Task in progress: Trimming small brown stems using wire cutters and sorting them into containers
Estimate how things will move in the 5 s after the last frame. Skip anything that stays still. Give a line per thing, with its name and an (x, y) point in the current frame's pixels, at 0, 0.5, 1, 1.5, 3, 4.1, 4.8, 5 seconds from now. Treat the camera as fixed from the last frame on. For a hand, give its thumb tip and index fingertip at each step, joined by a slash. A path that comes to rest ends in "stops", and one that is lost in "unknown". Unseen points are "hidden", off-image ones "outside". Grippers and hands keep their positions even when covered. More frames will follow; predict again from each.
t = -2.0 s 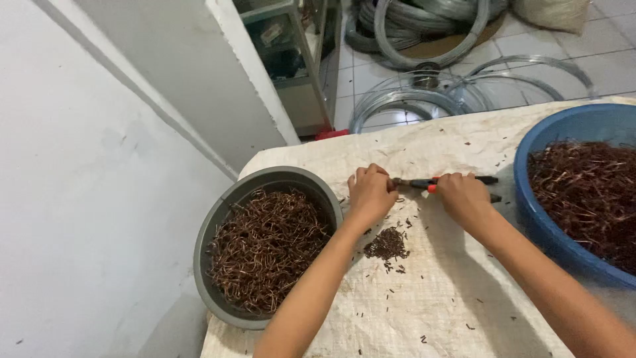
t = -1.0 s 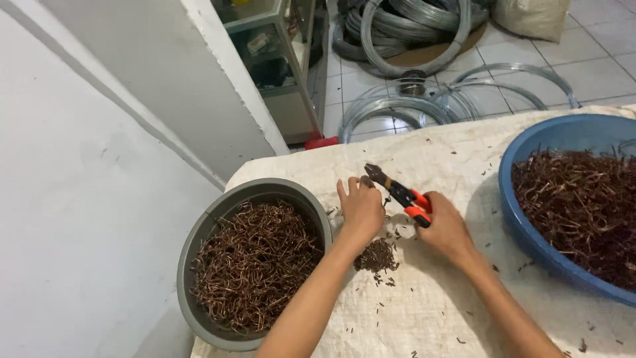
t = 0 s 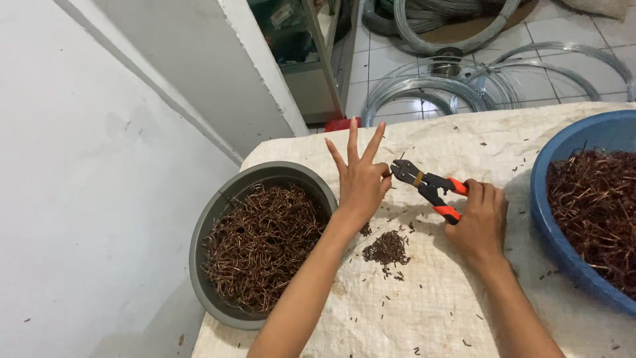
black and orange wire cutters: (431, 186) (429, 186) (429, 187) (442, 181) (448, 184) (450, 187) (461, 191) (463, 194)
small bent brown stem: (396, 167) (391, 166) (393, 166) (404, 165) (413, 168) (415, 171) stops
left hand: (388, 179)/(387, 174) (384, 181)/(385, 173) (386, 180)/(387, 174) (399, 161)/(396, 166) (410, 176)/(411, 179) (411, 179)/(414, 188) (411, 179)/(411, 193) (413, 181)/(411, 194)
right hand: (456, 221)/(468, 183) (450, 226)/(458, 180) (451, 216)/(465, 185) (457, 211)/(473, 187) (458, 214)/(478, 185) (458, 215)/(474, 187) (470, 218)/(480, 206) (472, 220)/(482, 209)

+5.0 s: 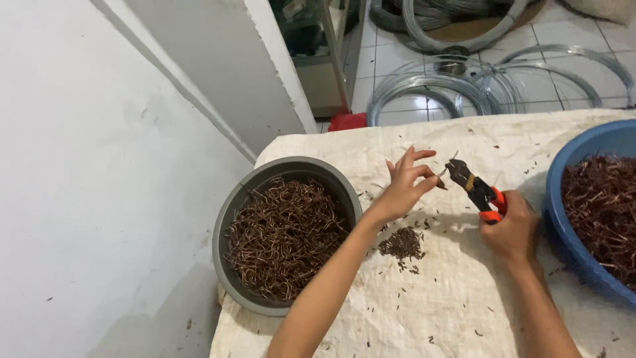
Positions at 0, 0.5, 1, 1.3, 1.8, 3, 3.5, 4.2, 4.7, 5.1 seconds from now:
black and orange wire cutters: (479, 191) (479, 188) (470, 179) (467, 178) (461, 186) (459, 196) stops
small bent brown stem: (443, 172) (440, 173) (431, 169) (423, 165) (421, 190) hidden hidden hidden hidden hidden
left hand: (439, 178)/(436, 190) (434, 178)/(432, 189) (428, 173)/(424, 180) (419, 173)/(414, 177) (418, 190)/(412, 191) (550, 201)/(543, 195) (503, 237)/(500, 225) (295, 215)/(293, 210) (294, 225)/(293, 221) (297, 223)/(293, 219)
right hand: (487, 216)/(497, 206) (492, 214)/(498, 207) (478, 206)/(498, 191) (469, 208)/(501, 186) (459, 212)/(490, 183) (583, 222)/(580, 215) (619, 202)/outside (315, 230)/(309, 206) (325, 236)/(312, 224) (316, 230)/(302, 216)

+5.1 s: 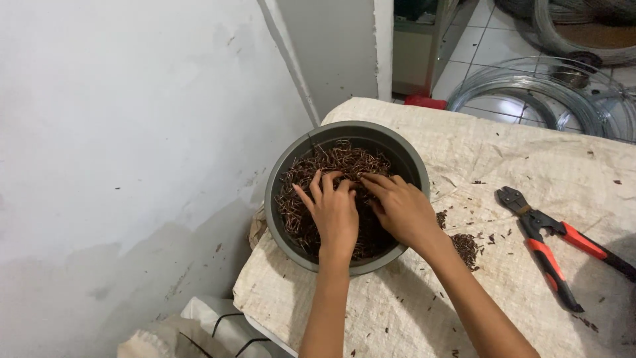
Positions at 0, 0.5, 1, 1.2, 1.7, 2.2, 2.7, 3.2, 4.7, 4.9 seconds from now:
small bent brown stem: hidden hidden hidden hidden hidden hidden (383, 192) (392, 191) (546, 260) (532, 264)
left hand: (353, 192)/(350, 186) (357, 199)/(349, 181) (358, 200)/(349, 179) (359, 198)/(348, 176) (366, 195)/(355, 174) (364, 185)/(359, 191) (368, 184)/(368, 201) (389, 193)/(384, 198) (543, 277)/(542, 269) (532, 271)/(525, 269)
right hand: (372, 205)/(361, 187) (369, 209)/(361, 192) (371, 205)/(359, 180) (372, 198)/(361, 176) (382, 187)/(371, 170) (387, 185)/(380, 169) (385, 183)/(386, 173) (394, 185)/(395, 181) (543, 259)/(538, 255) (540, 249)/(541, 239)

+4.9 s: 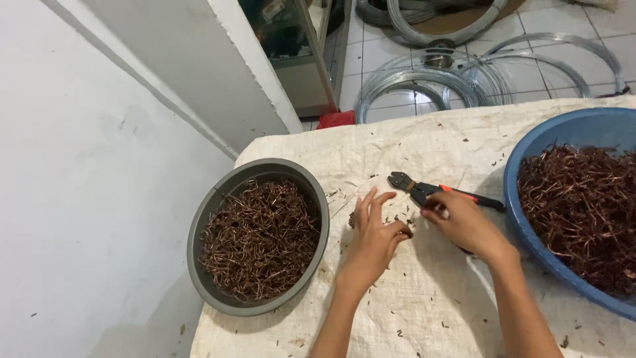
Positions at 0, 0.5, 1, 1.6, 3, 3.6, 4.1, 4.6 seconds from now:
black and orange wire cutters: (425, 193) (426, 192) (426, 182) (411, 187) (417, 183) (416, 189) (413, 192) (412, 208)
small bent brown stem: (410, 232) (388, 240) (404, 206) (383, 180) (371, 173) (373, 175) (371, 185) (368, 183)
left hand: (411, 238)/(408, 238) (390, 244)/(386, 239) (401, 222)/(399, 216) (381, 188)/(382, 191) (373, 182)/(367, 180) (376, 190)/(372, 188) (373, 188)/(369, 187) (370, 191)/(364, 188)
right hand: (423, 215)/(423, 206) (427, 224)/(457, 185) (444, 209)/(450, 196) (415, 218)/(432, 202) (424, 212)/(441, 174) (422, 214)/(433, 190) (429, 216)/(436, 205) (418, 239)/(445, 208)

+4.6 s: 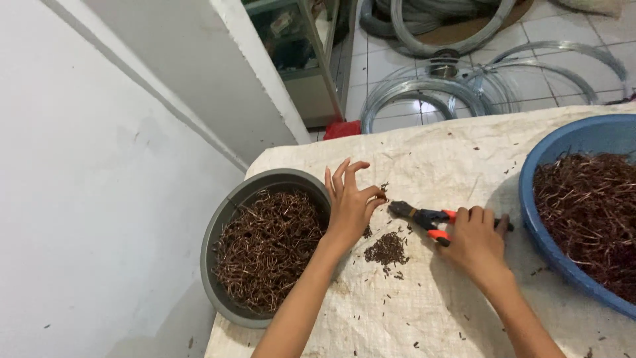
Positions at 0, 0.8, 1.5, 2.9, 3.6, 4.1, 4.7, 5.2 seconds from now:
left hand: (386, 201)/(380, 198) (488, 238)/(491, 209) (305, 197)/(302, 186) (298, 225)/(295, 217) (301, 227)/(299, 214) (300, 225)/(297, 218) (297, 219)/(296, 213) (296, 213)/(294, 209)
right hand: (434, 249)/(461, 218) (531, 223)/(542, 216) (417, 230)/(433, 210) (307, 211)/(312, 210) (307, 212)/(310, 209) (308, 211)/(312, 209) (303, 213)/(311, 211) (305, 217)/(310, 217)

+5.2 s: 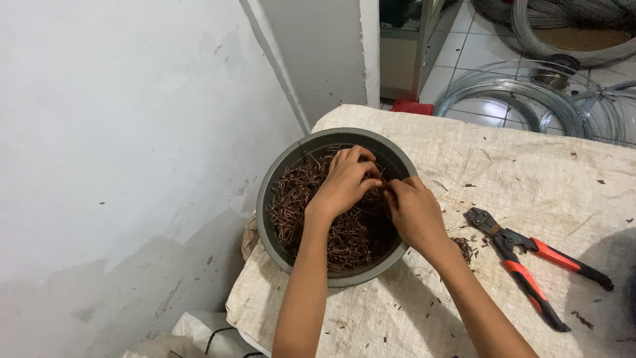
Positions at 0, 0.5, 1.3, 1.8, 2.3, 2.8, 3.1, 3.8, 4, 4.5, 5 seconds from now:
black and orange wire cutters: (508, 241) (508, 241) (508, 241) (508, 241) (508, 241) (508, 240) (508, 241) (532, 223) (534, 222) (527, 226) (528, 224)
small bent brown stem: hidden hidden hidden hidden (453, 216) (490, 226) (488, 225) (514, 204) (519, 200) (518, 196) (520, 204)
left hand: (379, 184)/(375, 179) (379, 189)/(378, 185) (366, 178)/(358, 179) (391, 168)/(378, 162) (449, 228)/(445, 213) (487, 231)/(485, 225) (485, 231)/(486, 223) (501, 206)/(495, 206) (504, 202)/(495, 202) (508, 207)/(500, 203) (506, 208)/(499, 216)
right hand: (385, 192)/(388, 193) (384, 194)/(388, 186) (384, 205)/(387, 193) (394, 192)/(392, 186) (468, 215)/(459, 210) (506, 290)/(552, 248) (519, 272)/(551, 242) (533, 260)/(561, 283) (531, 262)/(544, 275) (525, 267)/(548, 245) (537, 256)/(563, 234)

